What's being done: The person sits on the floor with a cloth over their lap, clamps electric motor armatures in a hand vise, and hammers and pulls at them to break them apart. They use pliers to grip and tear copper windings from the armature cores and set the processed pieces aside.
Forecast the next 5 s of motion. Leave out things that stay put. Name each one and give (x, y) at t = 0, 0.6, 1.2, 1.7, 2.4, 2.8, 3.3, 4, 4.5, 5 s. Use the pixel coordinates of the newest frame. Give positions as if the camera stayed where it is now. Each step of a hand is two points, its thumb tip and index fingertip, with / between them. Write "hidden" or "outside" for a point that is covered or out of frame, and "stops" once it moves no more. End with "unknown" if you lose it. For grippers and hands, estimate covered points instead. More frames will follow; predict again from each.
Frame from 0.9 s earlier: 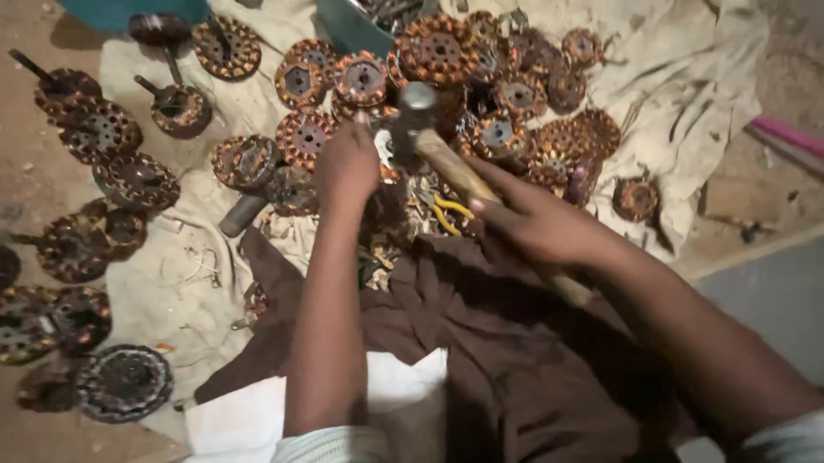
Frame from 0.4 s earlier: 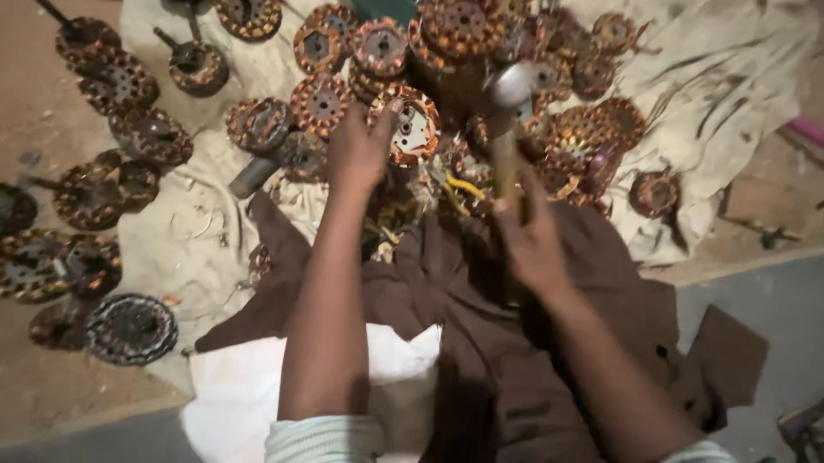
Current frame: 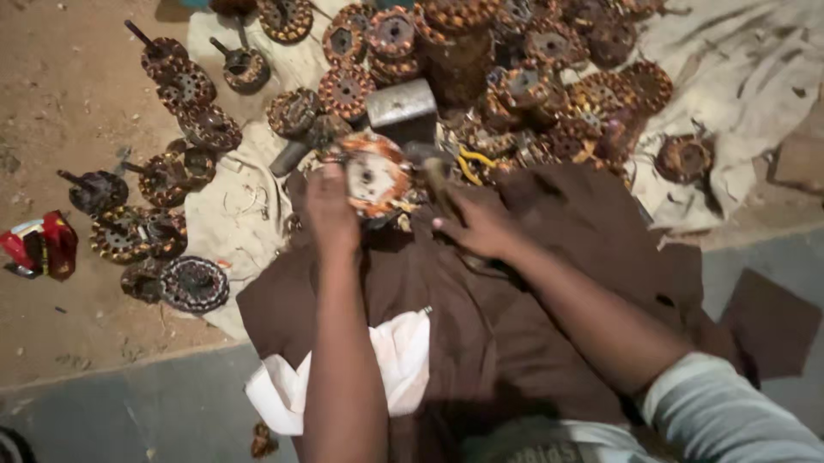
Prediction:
copper-wound motor armature with pale steel core: (368, 176) (381, 181) (391, 192) (377, 195) (359, 195) (353, 192) (381, 188) (392, 194) (366, 193) (369, 196)
wooden-handled hammer: (445, 201) (425, 204) stops
yellow-handled pliers: (469, 159) (469, 159) (462, 161) (473, 140) (456, 207) (427, 248) (443, 235) (500, 200) (455, 220) (457, 228)
left hand: (332, 163)/(339, 158) (378, 192)/(365, 165) (360, 193)/(368, 168) (332, 191)/(355, 153) (295, 207)/(326, 168) (308, 201)/(322, 152) (342, 199)/(350, 148) (369, 201)/(375, 158) (347, 201)/(337, 141) (357, 208)/(349, 151)
right hand: (438, 223)/(446, 178) (459, 160)/(462, 130) (471, 170)/(474, 154) (484, 139)/(489, 125) (456, 227)/(447, 217) (446, 267)/(433, 282) (444, 251)/(438, 264) (487, 210)/(474, 206) (462, 244)/(460, 225) (471, 248)/(471, 254)

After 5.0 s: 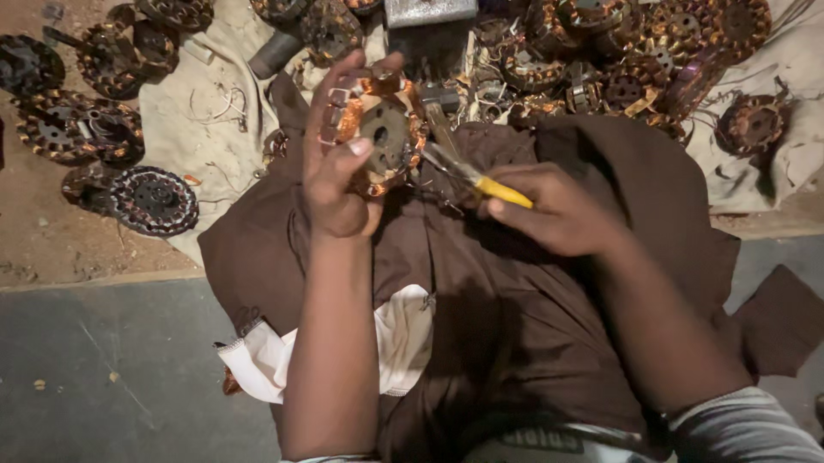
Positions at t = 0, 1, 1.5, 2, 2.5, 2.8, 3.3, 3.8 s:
copper-wound motor armature with pale steel core: (379, 132) (388, 131) (357, 118) (359, 117) (365, 119) (391, 121) (389, 123) (413, 121)
yellow-handled pliers: (479, 181) (526, 235) (481, 144) (459, 156) (456, 166) (590, 145) (458, 162) (478, 174)
left hand: (363, 149)/(357, 61) (348, 135)/(361, 77) (329, 134)/(341, 79) (334, 123)/(340, 84) (336, 127)/(352, 84) (360, 119)/(371, 76) (339, 114)/(350, 75) (400, 141)/(411, 89)
right hand: (493, 209)/(489, 214) (505, 250)/(505, 228) (488, 182)/(493, 148) (462, 184)/(476, 162) (452, 194)/(461, 179) (544, 175)/(525, 168) (476, 195)/(473, 158) (478, 205)/(481, 197)

